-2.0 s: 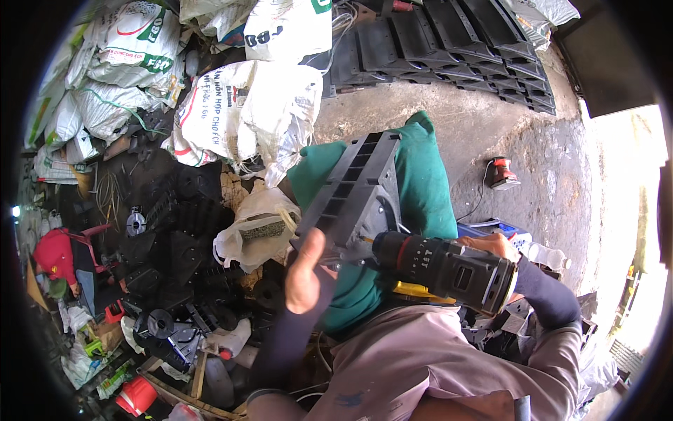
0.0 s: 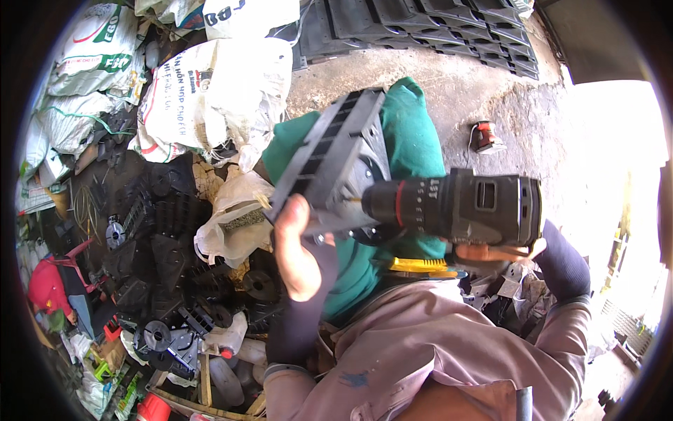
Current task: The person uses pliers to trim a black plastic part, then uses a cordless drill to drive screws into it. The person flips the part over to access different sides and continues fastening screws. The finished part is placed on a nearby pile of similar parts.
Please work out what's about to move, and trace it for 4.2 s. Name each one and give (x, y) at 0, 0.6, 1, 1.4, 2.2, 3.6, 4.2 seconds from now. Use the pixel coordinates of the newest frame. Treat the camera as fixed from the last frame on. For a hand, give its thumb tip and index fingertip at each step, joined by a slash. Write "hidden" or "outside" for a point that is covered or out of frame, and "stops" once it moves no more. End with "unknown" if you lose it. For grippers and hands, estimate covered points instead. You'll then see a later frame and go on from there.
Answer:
black cordless drill with red ring: (463, 207) (473, 187) (486, 166) (475, 135) (468, 123) (482, 163) (480, 158)
black triangular plastic part with round flange: (339, 168) (338, 173) (341, 169) (351, 171) (349, 172) (402, 152) (399, 143)
left hand: (284, 201)/(304, 177) (374, 241)/(374, 230) (380, 236)/(376, 227) (386, 253)/(382, 255) (257, 203)/(267, 212) (374, 192)/(377, 175) (392, 177)/(402, 166)
right hand: (447, 259)/(439, 214) (478, 237)/(468, 174) (482, 215)/(462, 177) (473, 174)/(456, 158) (472, 158)/(449, 144) (492, 185)/(461, 187) (489, 179)/(458, 169)

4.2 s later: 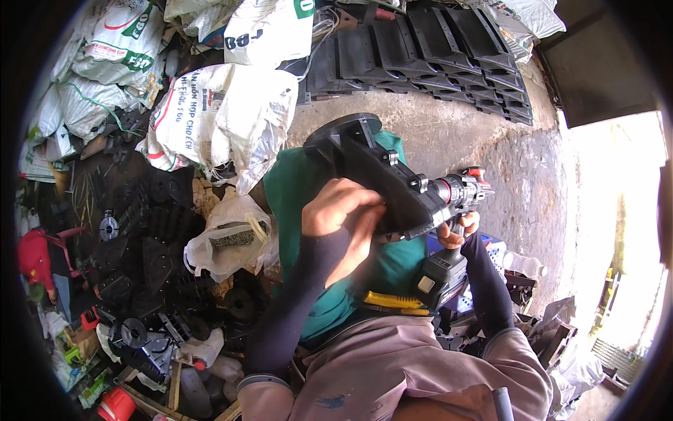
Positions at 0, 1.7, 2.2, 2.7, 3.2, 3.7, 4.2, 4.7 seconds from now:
black cordless drill with red ring: (459, 200) (433, 269) (429, 286) (442, 276) (459, 251) (501, 221) (478, 213) (493, 215)
black triangular plastic part with round flange: (376, 181) (322, 240) (328, 217) (328, 208) (330, 198) (325, 184) (353, 212) (353, 212)
left hand: (366, 211)/(375, 201) (285, 264)/(303, 226) (320, 251)/(299, 232) (325, 243)/(295, 224) (329, 235)/(297, 215) (351, 230)/(319, 200) (275, 246)/(279, 241) (305, 249)/(301, 249)
right hand: (467, 220)/(437, 209) (421, 249)/(438, 224) (427, 299)/(419, 279) (453, 260)/(435, 273) (466, 263)/(448, 257) (487, 236)/(490, 224) (469, 242)/(463, 219) (481, 243)/(477, 219)

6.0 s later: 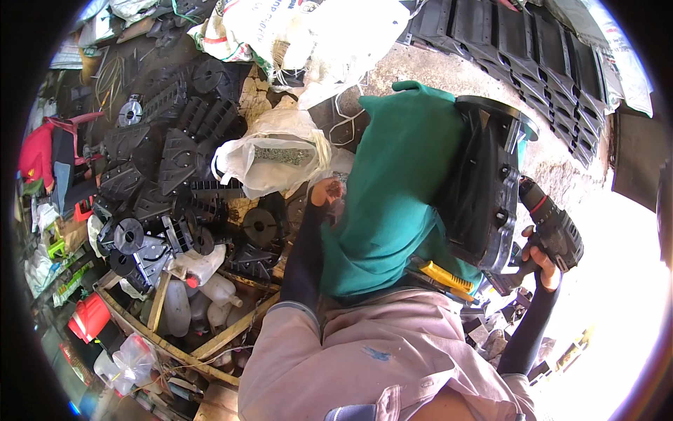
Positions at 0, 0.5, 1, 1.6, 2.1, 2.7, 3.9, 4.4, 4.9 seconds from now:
black cordless drill with red ring: (553, 232) (559, 253) (557, 224) (549, 218) (556, 219) (552, 217) (551, 228) (564, 220) (567, 197)
black triangular plastic part with round flange: (488, 184) (488, 184) (488, 184) (476, 183) (466, 182) (463, 184) (464, 187) (456, 180) (456, 180)
left hand: (329, 179)/(335, 180) (322, 169)/(329, 169) (454, 151)/(458, 149) (466, 161)/(468, 153) (467, 163)/(465, 157) (466, 164)/(468, 159) (496, 103)/(487, 139) (329, 136)/(335, 119) (412, 106)/(413, 116)
right hand: (535, 250)/(538, 223) (540, 275)/(546, 239) (540, 253)/(537, 213) (527, 242)/(522, 218) (537, 245)/(527, 223) (535, 238)/(521, 225) (537, 259)/(519, 244) (546, 254)/(543, 214) (551, 230)/(542, 193)

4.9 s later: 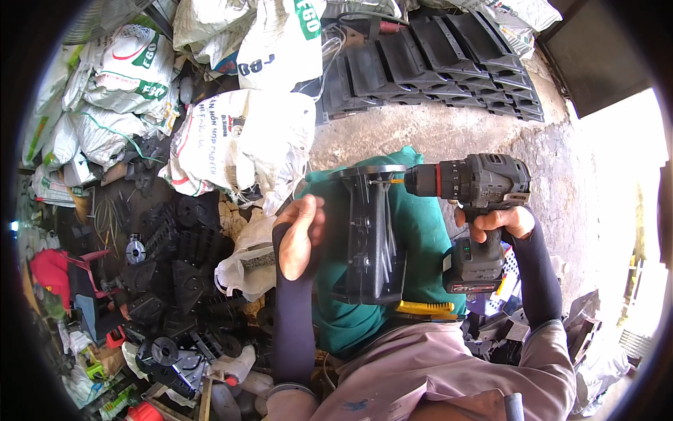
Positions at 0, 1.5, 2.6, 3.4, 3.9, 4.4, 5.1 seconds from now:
black cordless drill with red ring: (484, 185) (481, 181) (479, 176) (479, 184) (480, 189) (493, 259) (492, 255)
left hand: (308, 200)/(318, 204) (354, 190)/(356, 185) (353, 189)/(358, 183) (329, 131)/(345, 143) (308, 142)/(323, 145) (275, 246)/(275, 232) (317, 257)/(326, 247)
right hand: (481, 225)/(460, 197) (485, 217)/(459, 186) (478, 216)/(457, 188) (473, 226)/(456, 208) (479, 229)/(455, 200) (478, 293)/(466, 263) (486, 277)/(465, 253)

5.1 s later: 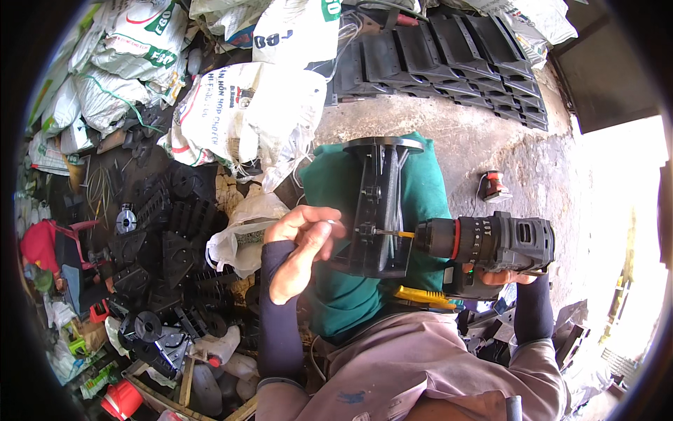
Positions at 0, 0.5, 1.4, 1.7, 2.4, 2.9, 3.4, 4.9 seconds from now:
black cordless drill with red ring: (496, 244) (496, 243) (498, 245) (496, 245) (489, 266) (485, 259) (494, 251) (471, 213)
black triangular plastic part with round flange: (379, 208) (380, 208) (381, 210) (380, 210) (383, 210) (385, 210) (347, 225) (353, 229)
left hand: (328, 225)/(337, 216) (353, 231)/(351, 226) (354, 236)/(352, 232) (354, 237)/(352, 233) (371, 191)/(378, 211) (365, 177)/(383, 210) (285, 205)/(291, 189) (347, 209)/(351, 194)
right hand: (489, 265)/(469, 240) (504, 228)/(477, 233) (503, 229)/(474, 252) (502, 238)/(481, 230) (489, 273)/(470, 252) (478, 299)/(466, 278) (487, 270)/(481, 248) (471, 242)/(455, 224)

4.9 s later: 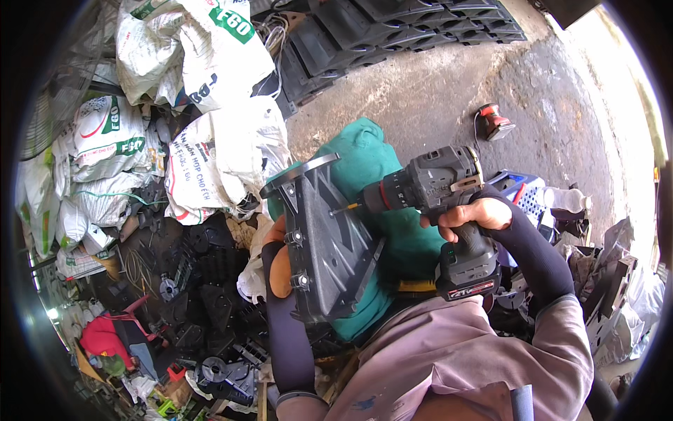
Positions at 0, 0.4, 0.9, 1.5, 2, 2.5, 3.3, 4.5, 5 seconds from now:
black cordless drill with red ring: (437, 185) (437, 182) (439, 182) (437, 181) (434, 181) (418, 215) (440, 175) (406, 189) (413, 186)
black triangular plastic part with round flange: (324, 242) (323, 238) (328, 236) (333, 235) (331, 239) (312, 251) (314, 233) (295, 240) (303, 236)
left hand: (302, 233)/(305, 214) (302, 222)/(299, 208) (306, 221)/(312, 206) (313, 230)/(313, 205) (292, 231)/(317, 210) (271, 243)/(289, 218) (250, 202)/(286, 191) (281, 241)/(280, 217) (286, 242)/(285, 218)
right hand: (445, 221)/(424, 203) (446, 218)/(424, 202) (446, 220)/(425, 207) (441, 219)/(424, 203) (436, 219)/(423, 212) (432, 237)/(411, 226) (446, 217)/(423, 188) (412, 238)/(393, 222) (419, 232)/(401, 217)

